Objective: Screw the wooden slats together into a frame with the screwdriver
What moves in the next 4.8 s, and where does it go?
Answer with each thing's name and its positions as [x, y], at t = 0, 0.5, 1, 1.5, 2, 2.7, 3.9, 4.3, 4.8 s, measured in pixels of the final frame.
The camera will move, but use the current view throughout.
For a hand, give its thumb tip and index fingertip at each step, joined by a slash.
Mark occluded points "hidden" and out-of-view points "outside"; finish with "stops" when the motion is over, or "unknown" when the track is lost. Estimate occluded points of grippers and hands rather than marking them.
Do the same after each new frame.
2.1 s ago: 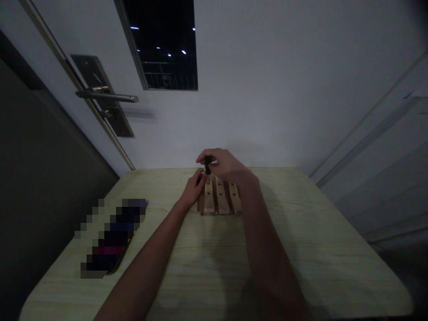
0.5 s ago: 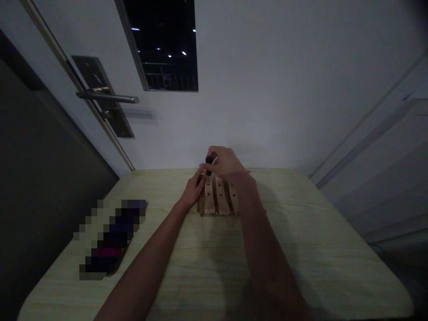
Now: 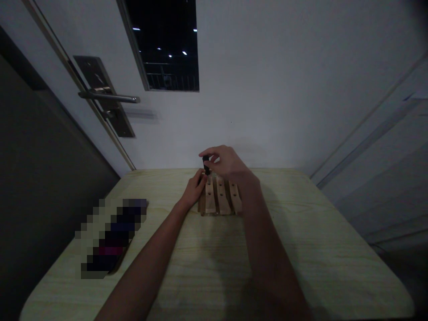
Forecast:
small black-handled screwdriver: [207, 166] [207, 166] [208, 167] [207, 166] [212, 165] [216, 158] [223, 170] [223, 171] [217, 177]
right hand: [206, 163]/[200, 157] [206, 163]/[199, 159] [202, 168]/[208, 164] [206, 170]/[199, 167] [205, 168]/[213, 166] [204, 157]/[214, 164] [222, 172]/[220, 171] [222, 173]/[218, 169] [216, 179]/[214, 173]

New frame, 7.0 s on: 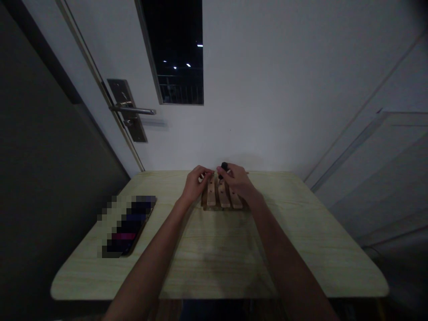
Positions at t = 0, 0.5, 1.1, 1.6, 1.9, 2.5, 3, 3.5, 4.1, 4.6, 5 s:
small black-handled screwdriver: [223, 169] [240, 170] [223, 173] [221, 170] [218, 171] [219, 172] [216, 172] [214, 171] stops
left hand: [210, 174]/[213, 174] [210, 181]/[212, 179] [211, 188]/[210, 183] [212, 189]/[209, 186] [211, 190]/[208, 188] [211, 190]/[210, 188] [210, 190]/[210, 190] [210, 190]/[210, 191] [208, 192]/[212, 183] stops
right hand: [217, 168]/[221, 176] [235, 167]/[234, 173] [214, 175]/[216, 170] [215, 172]/[217, 170] [213, 174]/[213, 171] [214, 175]/[214, 175] [211, 176]/[215, 171] [212, 176]/[211, 167] [215, 175]/[211, 160] stops

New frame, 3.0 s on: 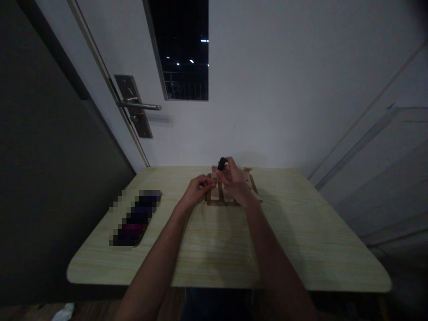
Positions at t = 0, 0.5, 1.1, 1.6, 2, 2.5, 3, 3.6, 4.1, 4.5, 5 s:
left hand: [214, 185]/[214, 185] [214, 185]/[213, 186] [212, 187]/[215, 178] stops
right hand: [215, 171]/[219, 166] [216, 171]/[215, 162] [219, 170]/[215, 155] stops

